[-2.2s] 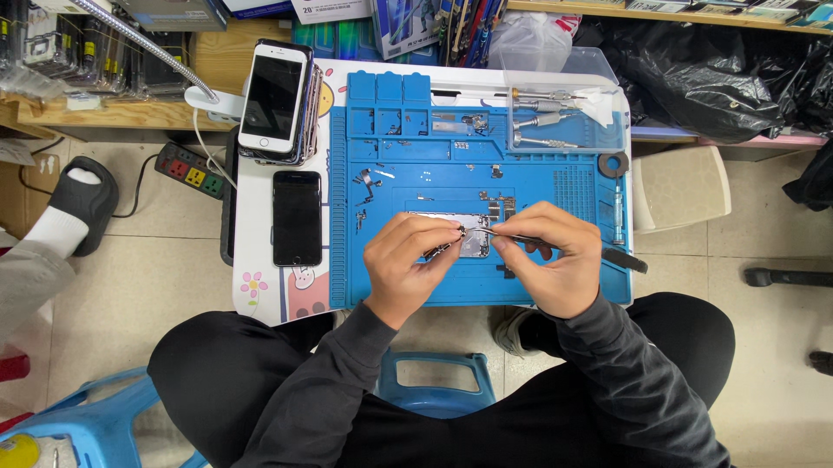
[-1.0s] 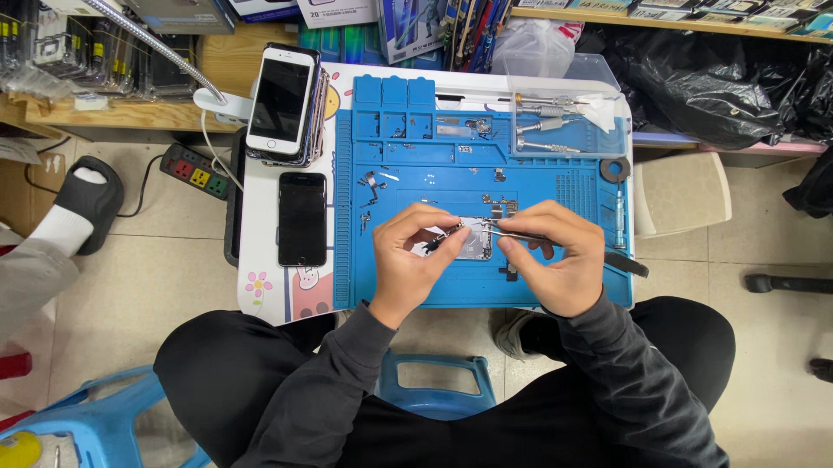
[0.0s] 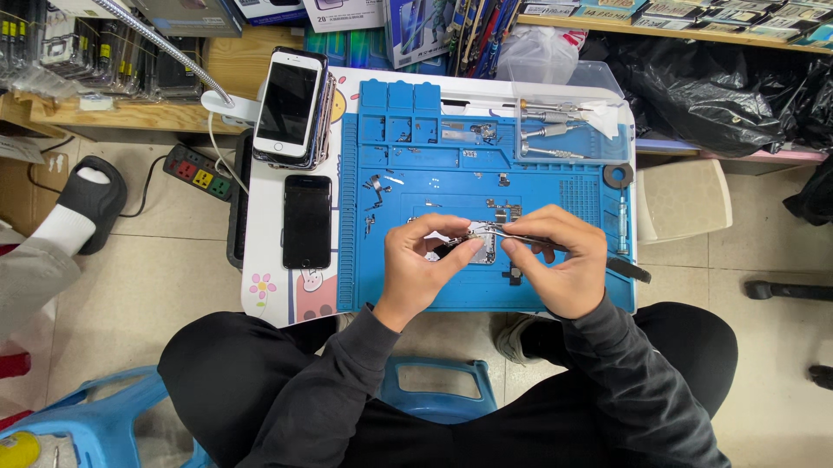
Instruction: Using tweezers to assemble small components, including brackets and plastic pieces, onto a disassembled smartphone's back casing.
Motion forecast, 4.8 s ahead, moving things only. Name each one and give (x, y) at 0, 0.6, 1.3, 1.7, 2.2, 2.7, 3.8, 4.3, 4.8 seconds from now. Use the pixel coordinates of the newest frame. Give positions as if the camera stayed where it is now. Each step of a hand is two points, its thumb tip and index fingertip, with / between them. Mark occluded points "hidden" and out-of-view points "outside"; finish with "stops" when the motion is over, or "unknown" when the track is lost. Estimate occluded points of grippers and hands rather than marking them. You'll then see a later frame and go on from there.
metal tweezers: (518, 237) (571, 217) (562, 219) stops
black phone component with metal bracket: (448, 244) (444, 242) (369, 185) (351, 181) (368, 200) (435, 220) (461, 235) (460, 240) (456, 240)
left hand: (479, 243)/(471, 225) (474, 236)/(467, 226) (386, 180)/(388, 166) (370, 174)/(366, 163) (394, 189)/(392, 181) (463, 221)/(462, 213) (479, 233)/(487, 227) (479, 235)/(489, 230) (478, 239)/(484, 233)
right hand: (505, 236)/(503, 229) (571, 221)/(574, 210) (461, 177)/(459, 180) (402, 155)/(401, 154) (414, 161)/(420, 164) (518, 217)/(510, 214) (501, 222)/(493, 220) (492, 233)/(488, 231) (497, 239)/(490, 233)

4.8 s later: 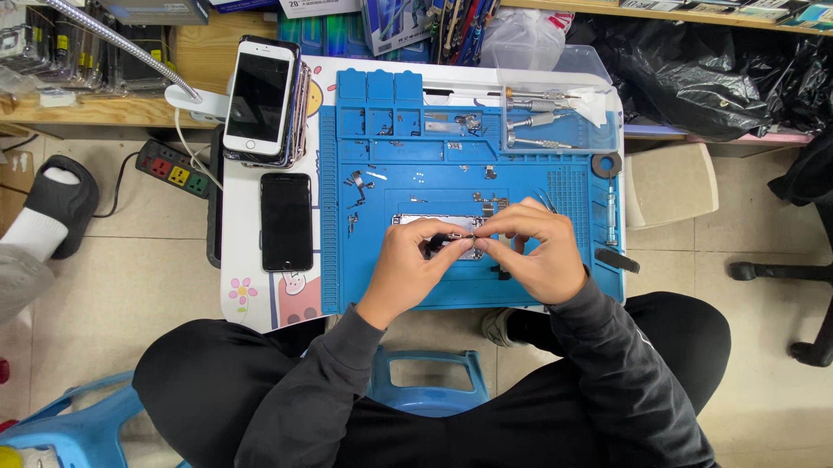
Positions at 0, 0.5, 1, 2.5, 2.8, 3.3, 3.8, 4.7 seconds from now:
right hand: (484, 239)/(476, 234) (470, 244)/(468, 237) (473, 239)/(470, 231) (470, 246)/(477, 249) (469, 247)/(477, 252) (468, 249)/(473, 253) (467, 253)/(472, 258) (468, 248)/(476, 248)

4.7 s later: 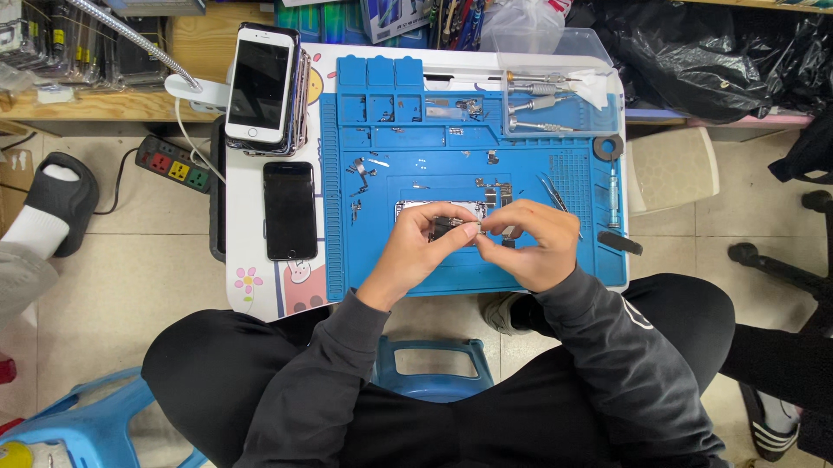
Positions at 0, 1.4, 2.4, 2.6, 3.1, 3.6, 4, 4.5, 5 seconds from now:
metal tweezers: (556, 196) (556, 196) (556, 196) (556, 196) (556, 196) (556, 196) (558, 196) (556, 188) (499, 193)
black phone component with metal bracket: (446, 227) (450, 223) (447, 223) (452, 206) (395, 210) (364, 247) stops
left hand: (476, 226)/(479, 216) (480, 230)/(482, 219) (475, 225)/(479, 211) (471, 220)/(464, 192) (413, 223)/(405, 211) (373, 261)/(364, 237) (368, 260)/(349, 224) (407, 236)/(393, 219) (418, 240)/(425, 234)
right hand: (473, 229)/(480, 228) (473, 228)/(487, 227) (483, 220)/(480, 222) (485, 214)/(481, 216) (517, 192)/(504, 176) (536, 178)/(534, 163) (553, 204)/(562, 193) (559, 200)/(565, 196) (494, 196)/(494, 181)

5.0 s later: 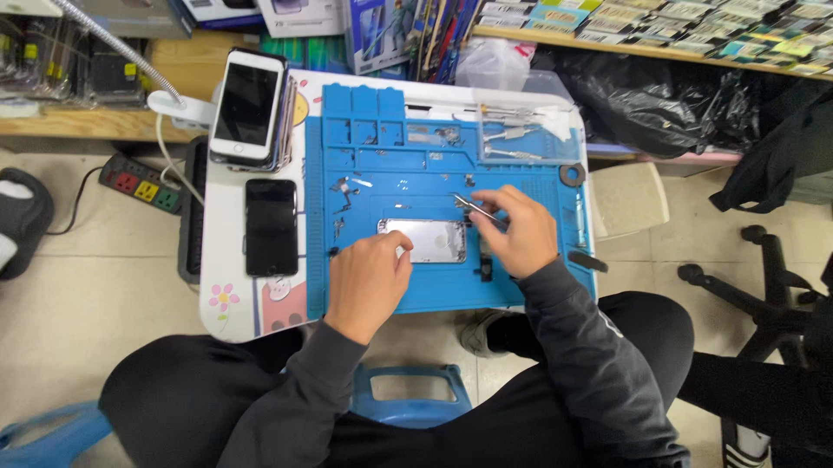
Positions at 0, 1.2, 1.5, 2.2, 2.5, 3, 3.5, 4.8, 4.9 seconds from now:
metal tweezers: (479, 211) (458, 180) (510, 227) (548, 218) (533, 223) (565, 238) stops
left hand: (402, 256)/(409, 250) (413, 213)/(406, 199) (445, 222)/(449, 208) (444, 224)/(447, 214) (443, 225)/(445, 213) (451, 225)/(456, 216) (462, 231)/(464, 220) (439, 248)/(440, 225) (437, 253)/(439, 227)
right hand: (473, 215)/(473, 201) (448, 183)/(443, 173) (483, 231)/(478, 221) (537, 228)/(542, 224) (531, 237)/(539, 237) (464, 240)/(459, 231) (471, 234)/(469, 233) (501, 216)/(502, 214) (503, 214)/(504, 213)

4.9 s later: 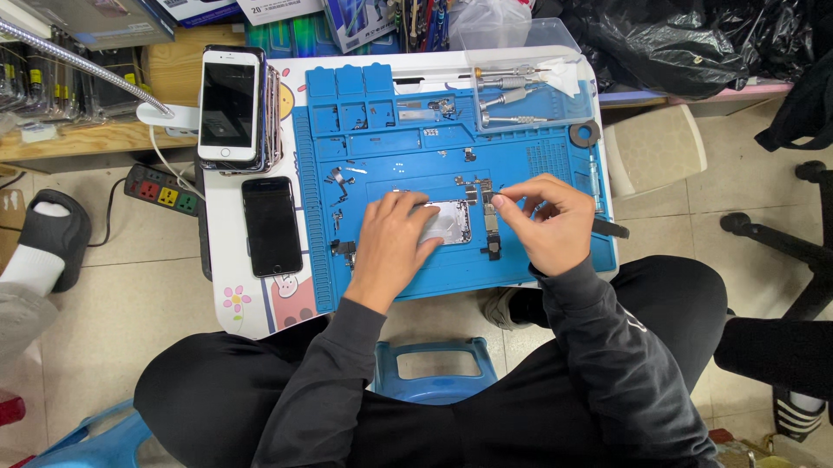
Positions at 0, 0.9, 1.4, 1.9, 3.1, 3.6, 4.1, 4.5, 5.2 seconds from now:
metal tweezers: (545, 228) (545, 228) (545, 228) (545, 228) (545, 228) (545, 228) (545, 228) (545, 228) (531, 206)
silver phone back casing: (432, 224) (431, 204) (409, 200) (475, 243) (449, 273) (449, 273) (447, 274) (446, 274) (439, 268)
left hand: (437, 238)/(437, 211) (442, 210)/(437, 184) (405, 195)/(389, 198) (428, 244)/(432, 169) (448, 238)/(457, 220) (450, 237)/(459, 223) (448, 232)/(457, 227) (448, 233)/(455, 227) (431, 219)/(438, 212)
right hand: (500, 193)/(500, 192) (494, 198)/(497, 197) (459, 222)/(461, 222) (498, 202)/(505, 204) (467, 219)/(466, 228) (465, 220)/(465, 230) (464, 229)/(463, 234) (465, 228)/(466, 230) (536, 216)/(542, 200)

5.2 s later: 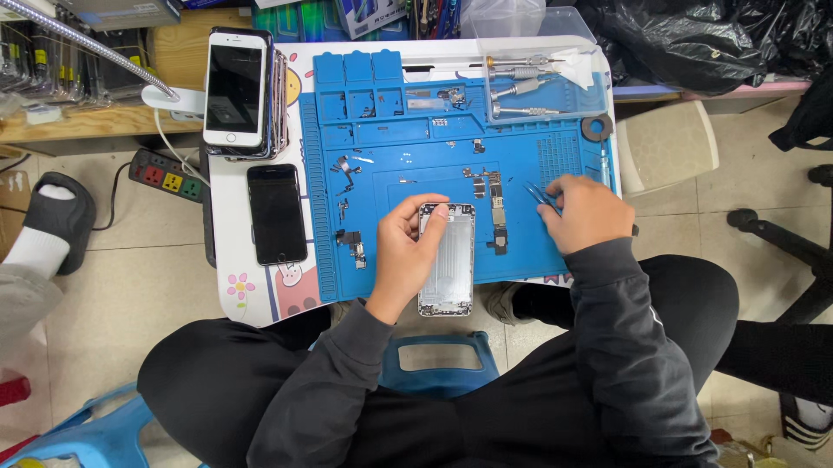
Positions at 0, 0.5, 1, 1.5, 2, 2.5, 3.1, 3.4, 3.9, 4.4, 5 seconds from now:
metal tweezers: (544, 199) (494, 210) (486, 216) (482, 220) stops
right hand: (546, 210)/(552, 194) (497, 211)/(489, 200) (483, 213)/(478, 210) (482, 214)/(478, 214) stops

